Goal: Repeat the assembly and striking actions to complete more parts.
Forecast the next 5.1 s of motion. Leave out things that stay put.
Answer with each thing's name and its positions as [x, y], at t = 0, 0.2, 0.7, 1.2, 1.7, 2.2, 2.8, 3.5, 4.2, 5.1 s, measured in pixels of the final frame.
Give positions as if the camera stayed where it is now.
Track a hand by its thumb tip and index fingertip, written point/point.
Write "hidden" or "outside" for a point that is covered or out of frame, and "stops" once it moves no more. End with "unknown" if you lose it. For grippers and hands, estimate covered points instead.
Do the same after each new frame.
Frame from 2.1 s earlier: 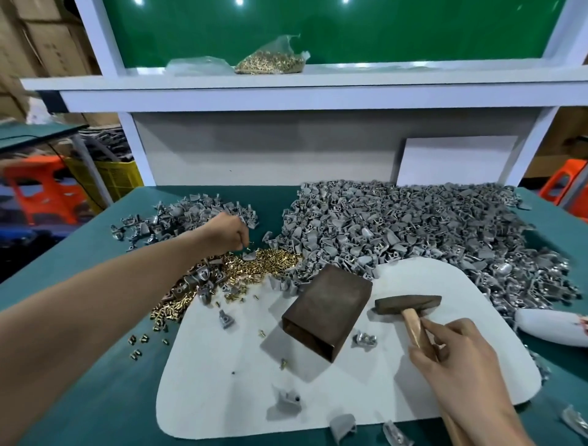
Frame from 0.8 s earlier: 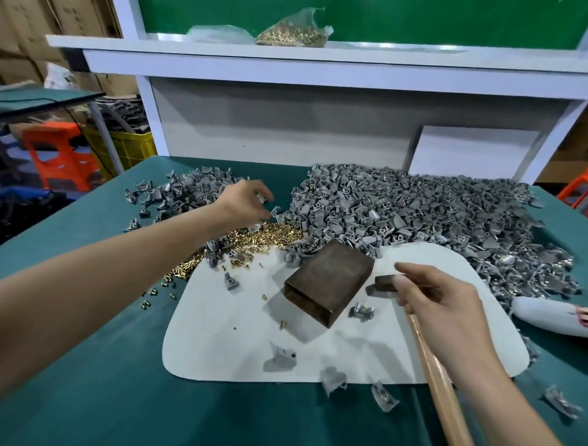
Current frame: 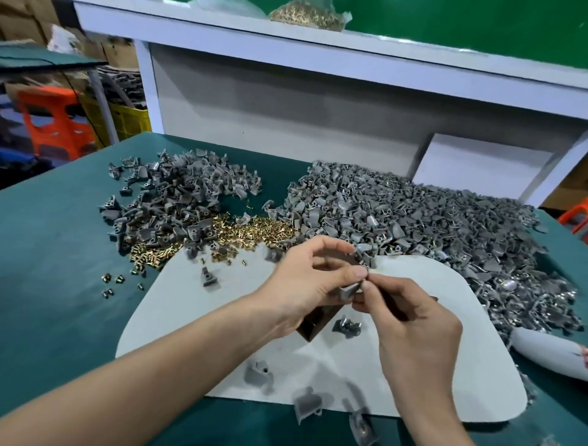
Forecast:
gray plastic clip: [350, 291] [342, 290] [324, 288] [327, 289] [323, 295] [319, 294] stops
small brass rivet: hidden hidden hidden [333, 281] [332, 288] [331, 295] [323, 298] stops
left hand: [367, 273]/[359, 253] [367, 267]/[360, 260] [320, 287]/[327, 253] [324, 290]/[330, 259] [332, 305]/[327, 292] [328, 306]/[319, 284] [328, 306]/[318, 285] [321, 302]/[316, 290] stops
right hand: [361, 284]/[363, 277] [367, 284]/[370, 287] [341, 301]/[348, 293] [327, 297]/[330, 291] [326, 302]/[324, 294] [329, 296]/[328, 294] [323, 298]/[322, 293] [325, 297]/[323, 295] [321, 298]/[321, 296] [321, 299]/[319, 301]

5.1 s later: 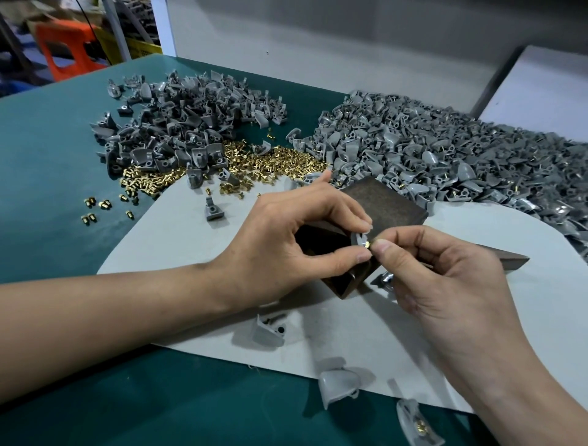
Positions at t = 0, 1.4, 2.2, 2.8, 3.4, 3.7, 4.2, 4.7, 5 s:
left hand: [361, 248]/[351, 231] [364, 249]/[360, 226] [364, 248]/[362, 224] [364, 248]/[361, 226] [360, 248]/[355, 227] [359, 246]/[351, 228] [361, 250]/[357, 225] stops
right hand: [366, 242]/[363, 244] [374, 243]/[366, 235] [369, 245]/[367, 252] [366, 242]/[364, 236] [385, 232]/[373, 232] [362, 262]/[366, 244] [377, 253]/[368, 243] [377, 249]/[365, 242] [369, 243]/[365, 246]

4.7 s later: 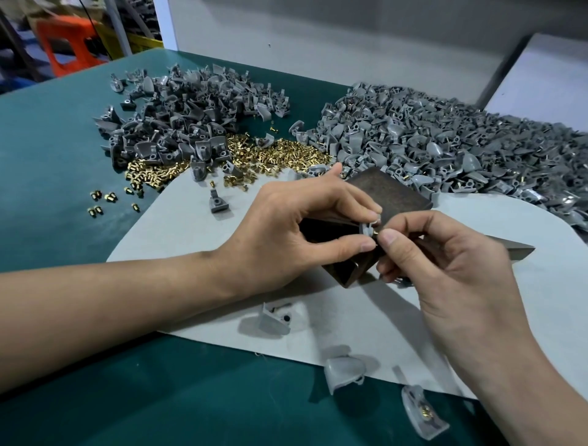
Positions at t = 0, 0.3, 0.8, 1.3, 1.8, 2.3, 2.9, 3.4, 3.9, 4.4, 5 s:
right hand: [382, 237]/[370, 232] [374, 233]/[370, 235] [375, 233]/[371, 226] [372, 233]/[375, 244] [370, 232]/[371, 242] [370, 232]/[372, 244] [369, 230]/[370, 242] [371, 232]/[370, 230] [370, 234]/[373, 230] [369, 231]/[370, 228] [389, 235]/[374, 225]

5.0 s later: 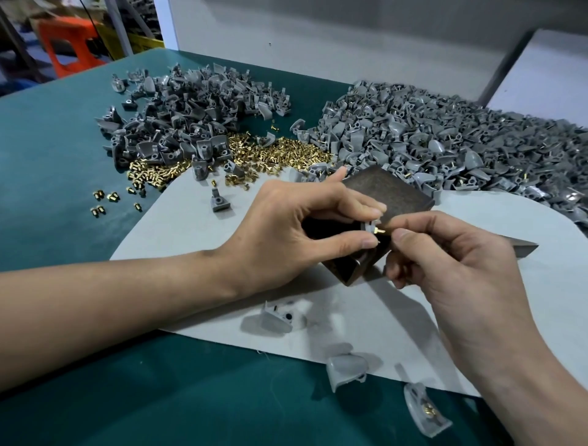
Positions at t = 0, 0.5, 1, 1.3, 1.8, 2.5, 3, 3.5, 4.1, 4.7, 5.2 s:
wooden-handled hammer: [522, 246] [522, 246] [522, 246] [512, 288] [434, 193] [471, 143] [455, 173] [421, 201] [493, 247] [451, 229] [433, 140]
gray plastic clip: [369, 227] [369, 231] [369, 233] [362, 219] [365, 217] stops
small brass rivet: [379, 231] [373, 228] [372, 226] [360, 214] [365, 211] [363, 211] [362, 209] [364, 210] stops
left hand: [368, 237]/[370, 211] [372, 234]/[374, 199] [366, 222]/[360, 220] [352, 212]/[348, 211] [354, 214]/[349, 213] [355, 213]/[353, 213] [353, 212]/[352, 214] [353, 214]/[352, 216] [355, 213]/[353, 219] [355, 217]/[357, 214] [355, 218]/[358, 213]

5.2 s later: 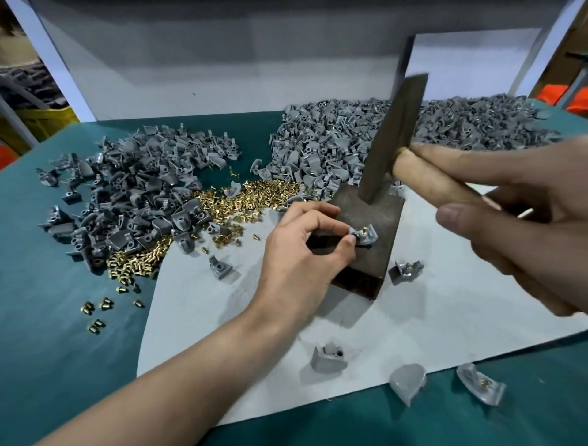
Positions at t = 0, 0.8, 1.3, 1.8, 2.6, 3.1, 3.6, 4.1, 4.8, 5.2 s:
wooden-handled hammer: [436, 186] [414, 219] [482, 257] [472, 247] [471, 249] [484, 208] stops
gray plastic clip: [364, 236] [366, 238] [357, 214] hidden hidden hidden hidden hidden hidden hidden
small brass rivet: [362, 234] [358, 219] [356, 210] hidden hidden hidden hidden hidden hidden hidden
gray plastic clip: hidden hidden hidden hidden hidden hidden hidden [352, 199] [367, 221] [362, 223]
small brass rivet: hidden hidden hidden hidden hidden hidden [376, 184] [385, 197] [381, 206] [379, 210]
left hand: [354, 240]/[357, 236] [353, 241]/[355, 241] [347, 218]/[350, 220] [186, 164]/[185, 161] [221, 191]/[212, 198] [259, 148]/[259, 156] [372, 175]/[390, 189] [324, 206]/[351, 182] [383, 227]/[381, 215] [373, 231]/[374, 190]
right hand: [442, 198]/[384, 144] [417, 234]/[360, 165] [458, 256]/[453, 228] [456, 245]/[464, 196] [448, 241]/[448, 201] [453, 229]/[454, 196] [376, 188]/[381, 176] [381, 201]/[390, 196] [377, 212]/[385, 212] [377, 213]/[379, 203]

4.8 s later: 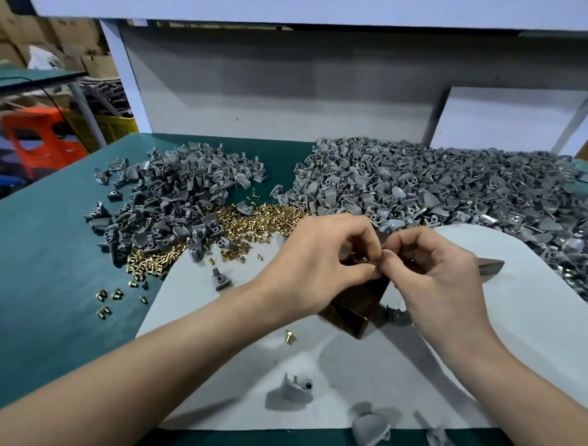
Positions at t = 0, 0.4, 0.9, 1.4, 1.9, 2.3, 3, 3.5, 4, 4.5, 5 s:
gray plastic clip: [361, 260] [358, 261] [361, 267] [357, 269] [360, 270] [360, 272] [360, 272] [361, 272] [361, 272] [365, 275] [364, 275]
small brass rivet: [378, 248] [376, 252] [368, 260] [362, 265] [363, 265] [362, 267] [364, 267] [364, 268] [363, 270] [371, 268] [367, 271]
left hand: [377, 268]/[375, 257] [367, 271]/[375, 231] [357, 257]/[361, 255] [352, 259]/[354, 258] [357, 260]/[356, 257] [357, 261]/[355, 261] [358, 262]/[356, 263] [360, 261]/[358, 263] stops
right hand: [374, 253]/[379, 255] [375, 254]/[376, 245] [364, 260]/[366, 257] [361, 261]/[364, 269] [359, 262]/[364, 267] [359, 266]/[361, 266] [359, 268]/[367, 271] [358, 267]/[363, 268] [364, 274]/[358, 268] [378, 275]/[365, 272] [367, 274]/[365, 277]

